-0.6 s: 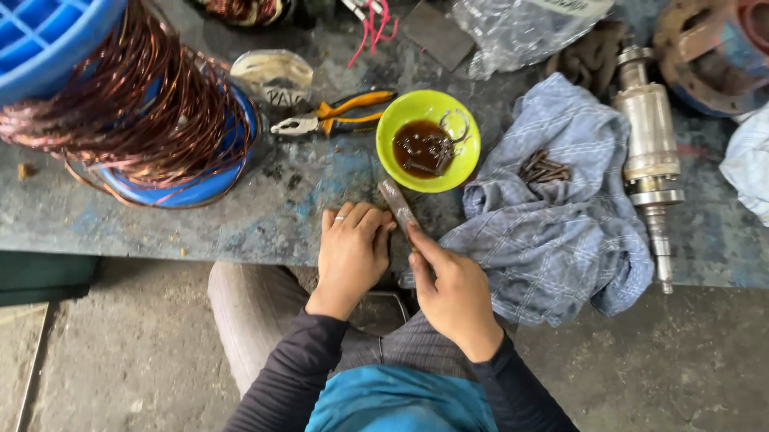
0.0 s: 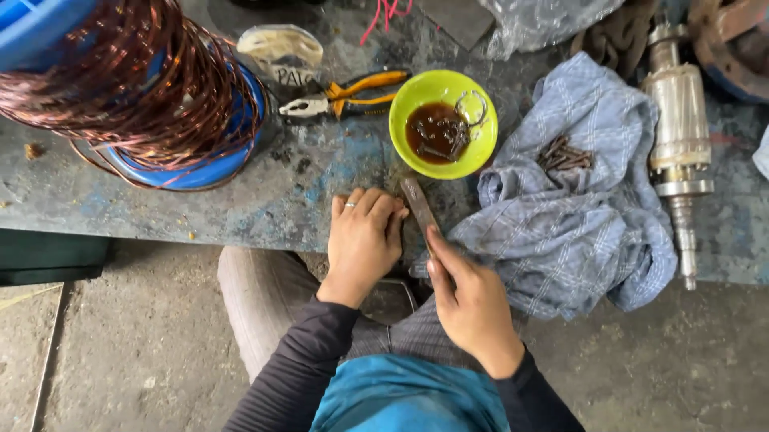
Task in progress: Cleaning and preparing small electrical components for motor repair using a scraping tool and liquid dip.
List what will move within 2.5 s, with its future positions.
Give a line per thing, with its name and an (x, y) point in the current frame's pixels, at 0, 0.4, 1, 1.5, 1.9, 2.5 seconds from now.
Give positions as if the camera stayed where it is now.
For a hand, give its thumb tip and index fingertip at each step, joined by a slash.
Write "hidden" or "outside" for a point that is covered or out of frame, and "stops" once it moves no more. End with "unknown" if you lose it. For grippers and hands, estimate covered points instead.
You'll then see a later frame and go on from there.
flat wire brush: (423, 214) (419, 216) (427, 209) (456, 211) (444, 207) (418, 206)
right hand: (430, 268)/(428, 227) (428, 271)/(427, 231) (444, 253)/(433, 223) (462, 258)/(461, 221) (451, 254)/(450, 219) (424, 263)/(420, 229)

